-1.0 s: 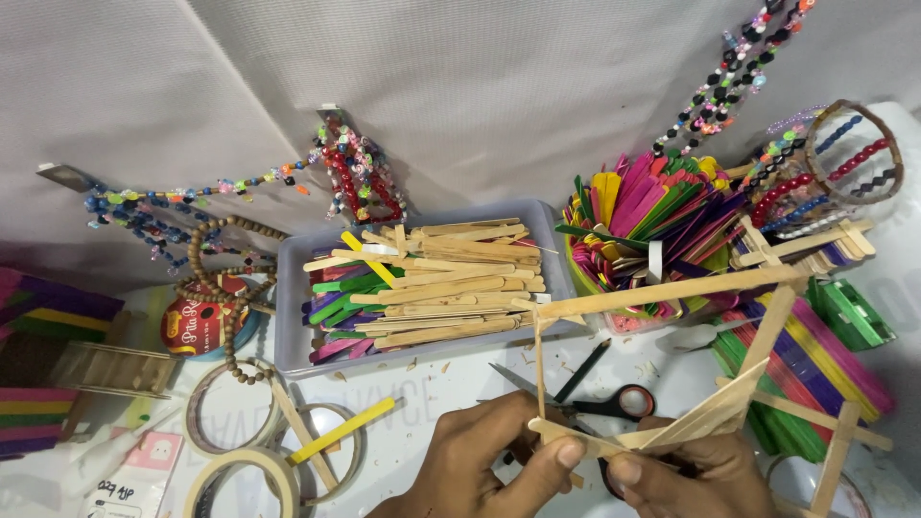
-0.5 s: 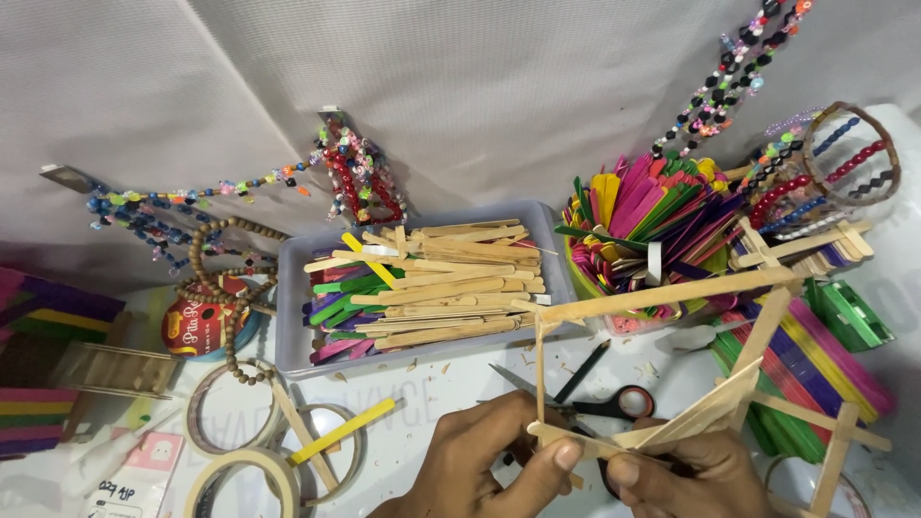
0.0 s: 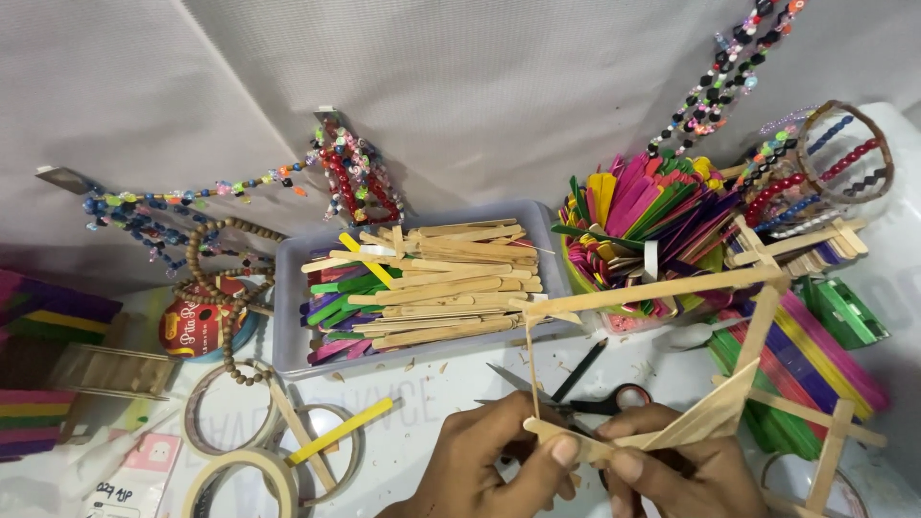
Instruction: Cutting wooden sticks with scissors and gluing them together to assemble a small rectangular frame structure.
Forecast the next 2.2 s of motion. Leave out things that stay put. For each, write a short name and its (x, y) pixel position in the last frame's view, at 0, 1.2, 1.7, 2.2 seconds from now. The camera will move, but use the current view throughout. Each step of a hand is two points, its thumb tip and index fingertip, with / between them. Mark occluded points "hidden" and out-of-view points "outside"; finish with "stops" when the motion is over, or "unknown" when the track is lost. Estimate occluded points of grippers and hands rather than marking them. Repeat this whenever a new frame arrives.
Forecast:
wooden popsicle stick frame structure: (655, 374) (541, 498) (542, 502) (535, 498)
left hand: (570, 437)/(566, 454) (545, 454)/(565, 464) (562, 512)/(562, 502) outside/(565, 504)
right hand: (619, 454)/(599, 432) outside/(581, 495) outside/(584, 498) outside/(594, 497)

